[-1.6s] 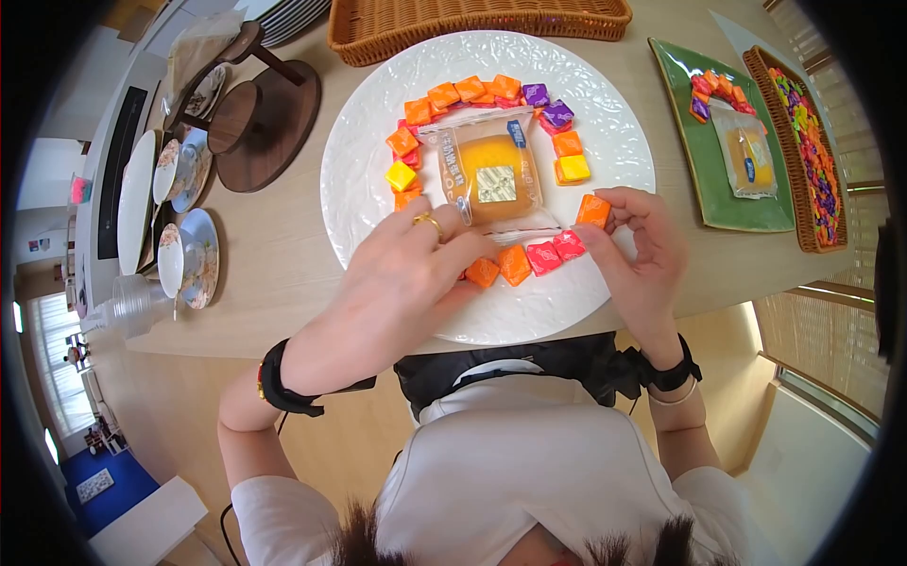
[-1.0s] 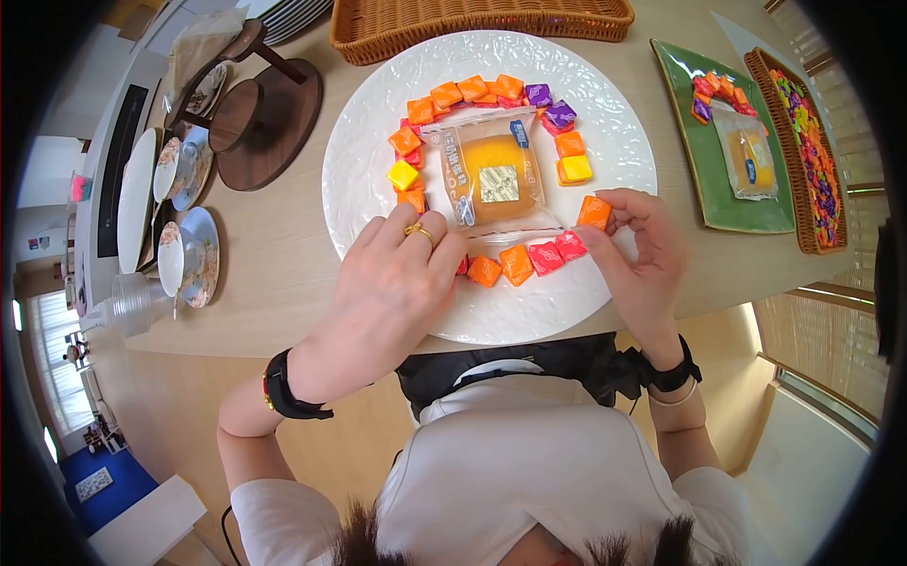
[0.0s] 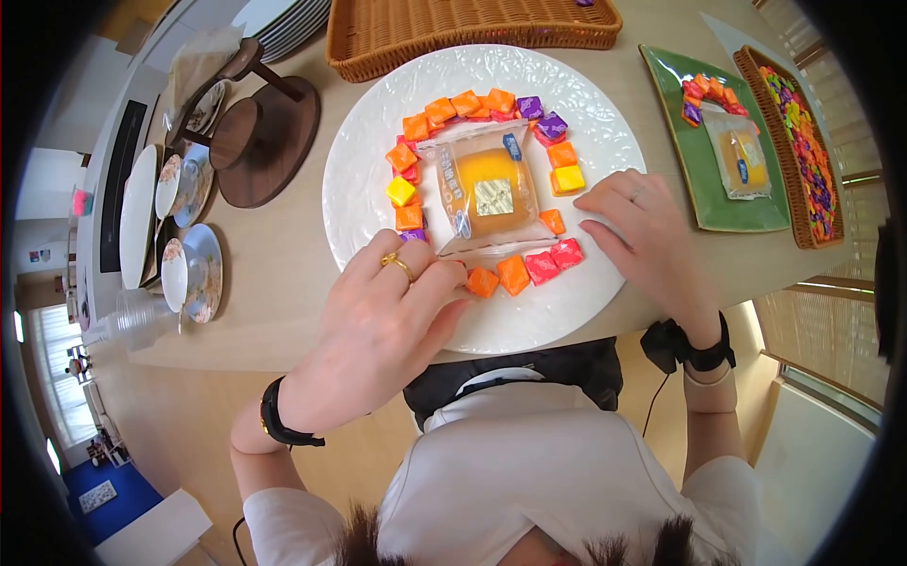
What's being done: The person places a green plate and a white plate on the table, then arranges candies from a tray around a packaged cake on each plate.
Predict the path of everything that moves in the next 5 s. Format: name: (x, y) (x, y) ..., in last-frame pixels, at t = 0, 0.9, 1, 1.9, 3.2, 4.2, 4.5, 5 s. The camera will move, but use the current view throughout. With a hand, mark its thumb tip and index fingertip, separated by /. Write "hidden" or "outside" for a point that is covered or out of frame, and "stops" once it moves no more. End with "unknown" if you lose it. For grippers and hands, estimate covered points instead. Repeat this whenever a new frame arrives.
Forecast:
orange wrapped candy: (551, 221) (573, 218) (574, 214) (565, 214) stops
orange wrapped candy: hidden hidden hidden outside outside outside outside (454, 198)
left hand: (449, 305)/(457, 284) (427, 288)/(432, 264) (420, 278)/(423, 254) (270, 156)/(271, 152) (296, 172)/(291, 170) (300, 182)/(296, 180) (308, 182)/(302, 178) (377, 173)/(496, 166)
right hand: (591, 226)/(586, 208) (587, 227)/(583, 215) (588, 222)/(587, 216) (587, 222)/(598, 214) (586, 5)/outside (571, 2)/outside outside (500, 190)/(450, 161)

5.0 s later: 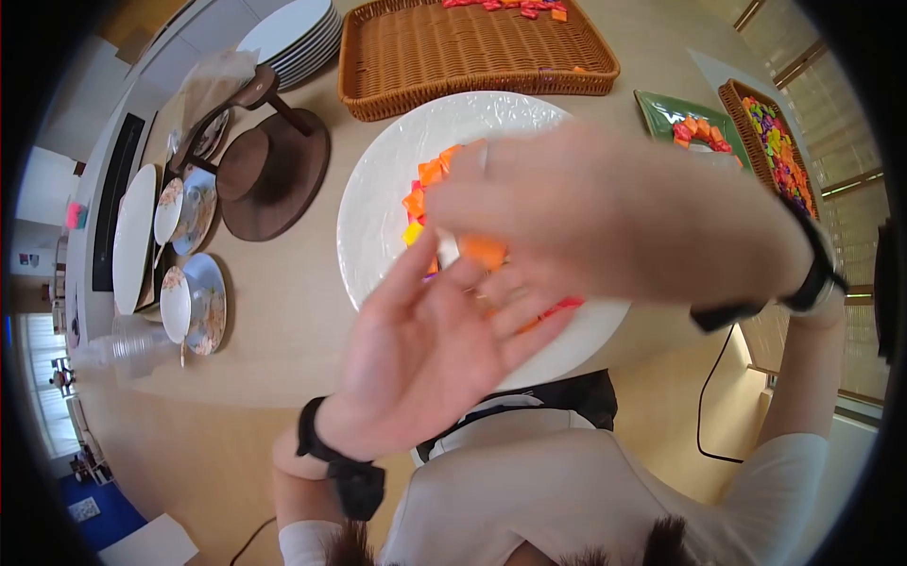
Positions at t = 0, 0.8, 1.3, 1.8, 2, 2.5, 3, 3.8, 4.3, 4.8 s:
orange wrapped candy: hidden (601, 242) (570, 251) stops
purple wrapped candy: hidden (416, 268) (391, 276) (527, 300) (541, 311) (392, 266) hidden hidden hidden hidden
orange wrapped candy: (483, 250) (412, 296) (387, 299) (510, 323) (522, 328) (388, 296) hidden hidden hidden hidden
left hand: (420, 228)/(524, 223) (395, 288)/(432, 227) (357, 290)/(384, 231) (495, 306)/(534, 260) (513, 312)/(543, 265) (361, 288)/(394, 214) unknown
right hand: (532, 248)/(490, 221) (614, 254)/(606, 236) (589, 271)/(580, 258) (574, 313)/(554, 282) (563, 317)/(528, 292) (596, 306)/(596, 275) (591, 291)/(584, 275) (574, 299)/(581, 267) (577, 289)/(580, 266) (574, 299)/(584, 272)

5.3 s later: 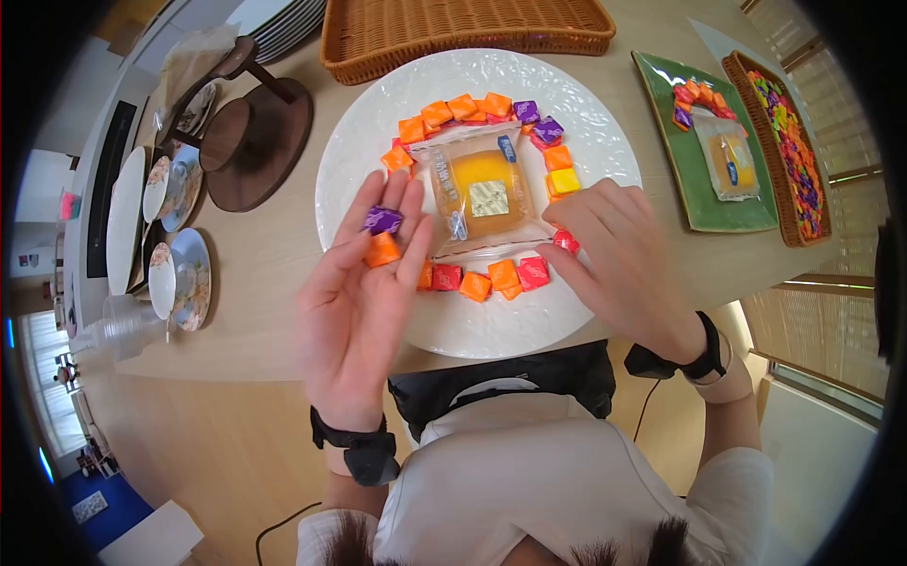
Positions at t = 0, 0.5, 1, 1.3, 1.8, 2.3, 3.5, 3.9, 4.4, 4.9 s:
purple wrapped candy: (381, 221) (412, 201) (394, 203) (370, 212) (369, 217) (361, 223) (347, 228) hidden hidden hidden
orange wrapped candy: (381, 249) (408, 228) (390, 231) (367, 241) (366, 245) (360, 251) (348, 255) hidden hidden hidden
left hand: (356, 238)/(378, 175) (390, 209)/(414, 159) (371, 216)/(395, 163) (339, 228)/(363, 164) (338, 234)/(359, 170) (330, 241)/(352, 176) (317, 247)/(336, 178) unknown
right hand: (552, 251)/(557, 224) (537, 247)/(541, 223) (553, 253)/(560, 228) (544, 297)/(546, 280) (533, 304)/(518, 272) (518, 300)/(522, 280) (488, 312)/(495, 281) (490, 312)/(497, 281) (488, 308)/(497, 281) (480, 308)/(479, 279)

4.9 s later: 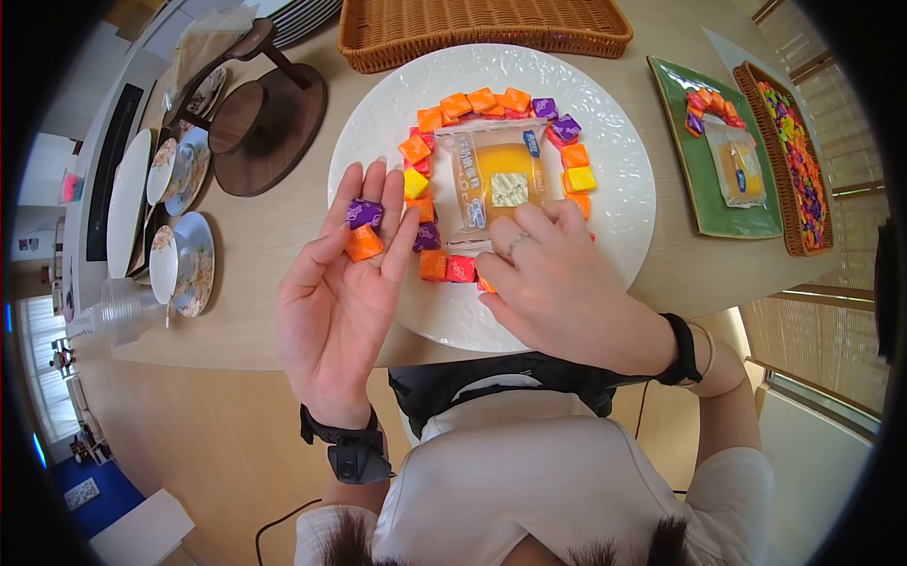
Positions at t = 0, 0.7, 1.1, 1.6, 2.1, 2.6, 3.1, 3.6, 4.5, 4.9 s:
purple wrapped candy: hidden hidden hidden (354, 216) (371, 224) (390, 233) (548, 349) (545, 323) (395, 218) (406, 214)
orange wrapped candy: hidden hidden hidden (355, 244) (372, 253) (391, 263) (525, 365) (486, 327) (346, 226) (347, 225)
right hand: (492, 301)/(494, 272) (509, 283)/(507, 267) (511, 279)/(510, 264) (497, 284)/(489, 268) (495, 277)/(471, 263) (549, 271)/(525, 223) (568, 367)/(546, 327) (553, 341)/(542, 294) (630, 260)/(636, 220) (660, 246)/(675, 209)

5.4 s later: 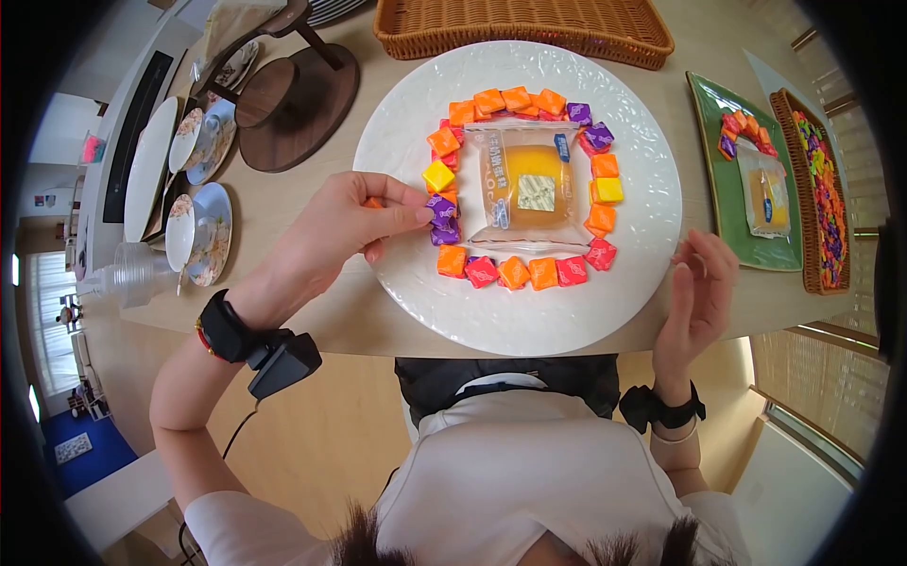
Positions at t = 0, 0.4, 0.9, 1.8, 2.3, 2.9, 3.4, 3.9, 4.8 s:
orange wrapped candy: (374, 204) (375, 204) (370, 234) (409, 253) (434, 244) (452, 249) stops
left hand: (428, 214)/(425, 215) (431, 215)/(425, 214) (354, 228)/(407, 188) (410, 272)/(422, 232) (438, 262)/(425, 234) (454, 270)/(441, 243) (437, 269)/(434, 234) (302, 91)/(310, 70) (324, 131)/(331, 117)
right hand: (679, 266)/(693, 230) (676, 266)/(686, 233) (677, 269)/(686, 236) (683, 268)/(688, 236) (683, 268)/(688, 236) (684, 269)/(687, 237) (679, 275)/(689, 240) (638, 18)/(647, 5) (643, 34)/(645, 29)

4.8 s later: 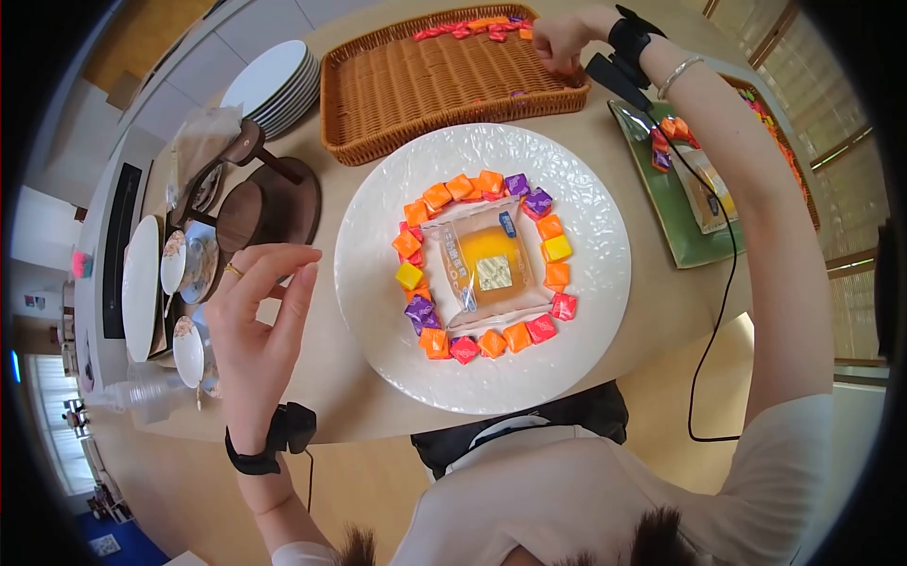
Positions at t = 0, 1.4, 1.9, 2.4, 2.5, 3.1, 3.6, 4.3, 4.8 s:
red wrapped candy: hidden hidden hidden hidden hidden (469, 88) (336, 80) (348, 320) (504, 388)
purple wrapped candy: hidden (493, 100) (486, 96) (513, 71) (510, 40) hidden hidden hidden hidden
orange wrapped candy: hidden (495, 92) (489, 87) (487, 81) (486, 80) (484, 72) (363, 56) (363, 293) (431, 381)
orange wrapped candy: (526, 34) (526, 34) (526, 34) hidden hidden hidden hidden hidden (567, 376)
left hand: (305, 269)/(308, 256) (480, 105)/(481, 102) (486, 99)/(481, 98) (508, 102)/(510, 100) (507, 103)/(509, 103) (479, 89)/(486, 82) (349, 44)/(366, 54) (358, 271)/(378, 271) (472, 384)/(482, 377)
right hand: (559, 76)/(559, 70) (506, 101)/(502, 92) (491, 105)/(492, 95) (524, 85)/(521, 81) (521, 68)/(514, 66) (501, 39)/(503, 42) (493, 39)/(503, 36) (482, 33)/(485, 20) (520, 401)/(516, 369)

